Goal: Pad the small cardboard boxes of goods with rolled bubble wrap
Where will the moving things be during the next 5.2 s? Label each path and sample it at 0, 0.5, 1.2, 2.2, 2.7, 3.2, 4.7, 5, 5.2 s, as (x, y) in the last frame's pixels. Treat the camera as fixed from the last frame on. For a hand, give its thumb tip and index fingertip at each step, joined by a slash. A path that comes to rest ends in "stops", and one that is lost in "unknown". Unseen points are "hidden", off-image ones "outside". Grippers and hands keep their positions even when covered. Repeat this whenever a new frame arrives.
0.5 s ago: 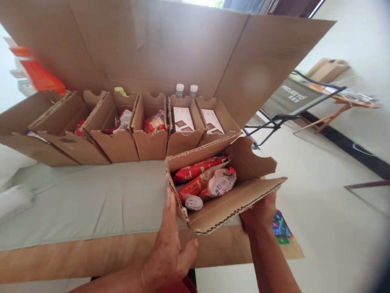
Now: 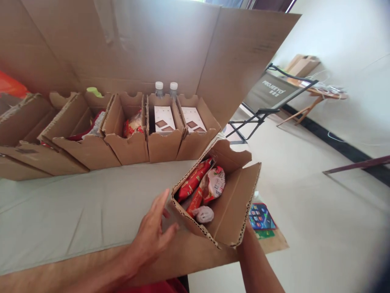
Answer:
cardboard box of red snack packets: (219, 168) (237, 154) (228, 131) (205, 125) stops
cardboard box holding a white carton: (196, 128) (196, 128) (196, 128) (200, 144) (206, 194) (194, 193) (152, 157) stops
bubble wrap roll: outside outside outside outside outside outside outside outside (14, 272)
left hand: (172, 222)/(167, 193) (221, 182)/(214, 162) (185, 211)/(193, 199) (145, 230)/(154, 223) (156, 247)/(158, 222) (159, 252)/(137, 212) outside (7, 234)/(34, 221) (67, 228)/(97, 216)

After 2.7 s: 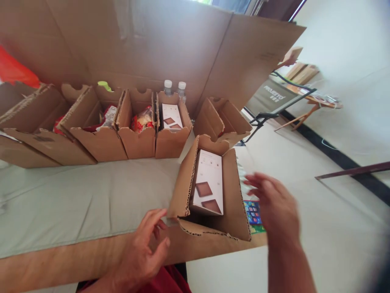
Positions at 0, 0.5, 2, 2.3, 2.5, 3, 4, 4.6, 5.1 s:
cardboard box holding a white carton: (210, 189) (199, 187) (163, 150) stops
bubble wrap roll: outside outside outside outside (53, 240) (93, 235) (98, 208) (84, 212) (71, 221)
left hand: (163, 233)/(166, 210) (166, 238)/(147, 201) outside (29, 212)/(50, 204) (84, 211)/(108, 203) (99, 227)/(111, 215) (75, 218)/(86, 208) (55, 209)/(61, 204) (88, 176)/(88, 157)
right hand: (254, 173)/(243, 169) (219, 182)/(210, 175) unknown

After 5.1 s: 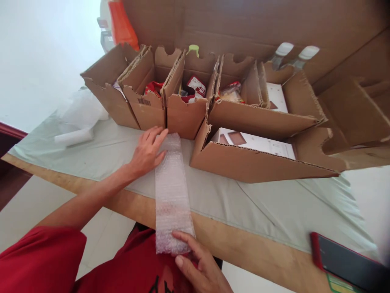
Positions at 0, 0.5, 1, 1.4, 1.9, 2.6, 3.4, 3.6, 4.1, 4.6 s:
bubble wrap roll: (172, 194) (169, 177) (170, 172) (173, 179) (172, 178) (170, 178) (170, 189) (176, 185) (185, 208) (340, 144)
left hand: (163, 150)/(167, 132) (150, 219)/(159, 199) (155, 201)/(158, 182) (151, 217)/(161, 209) (154, 208)/(159, 198) (149, 200)/(151, 191) (168, 188)/(171, 182) (170, 194)/(172, 177) (182, 214)/(186, 200) (180, 200)/(187, 184)
right hand: (179, 256)/(174, 234) (178, 240)/(182, 208) (181, 214)/(169, 205) (176, 213)/(166, 211) (177, 208)/(169, 203) (176, 190)/(173, 186) (179, 203)/(172, 196) (174, 208)/(178, 187) (201, 219)/(199, 198) (339, 141)/(323, 124)

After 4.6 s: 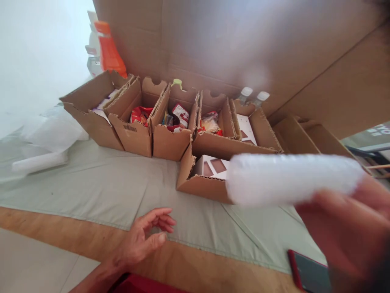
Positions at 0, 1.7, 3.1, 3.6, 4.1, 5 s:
cardboard box holding a white carton: (213, 169) (213, 169) hidden (292, 209) (290, 193) (281, 152)
bubble wrap roll: (292, 179) (310, 246) (310, 246) (310, 246) (310, 246) hidden
left hand: (165, 236)/(172, 213) (180, 201)/(174, 171) outside/(263, 252) outside/(303, 273) outside/(308, 255) (226, 256)/(237, 237)
right hand: (292, 181)/(279, 165) (306, 216)/(310, 203) unknown

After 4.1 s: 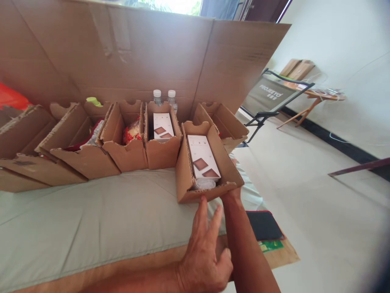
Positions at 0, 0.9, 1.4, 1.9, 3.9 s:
cardboard box holding a white carton: (206, 163) (197, 132) (197, 132) (197, 132) hidden
cardboard box holding a white carton: (163, 136) (163, 136) (182, 194) (185, 211) (131, 171)
left hand: (221, 258)/(219, 207) (164, 241)/(173, 218) (119, 236)/(120, 210) (138, 230)/(132, 197) (12, 275)/(10, 262)
right hand: (233, 159)/(212, 156) (172, 151)/(169, 135) (217, 245)/(207, 235) (202, 250)/(211, 226) (104, 250)/(105, 246)

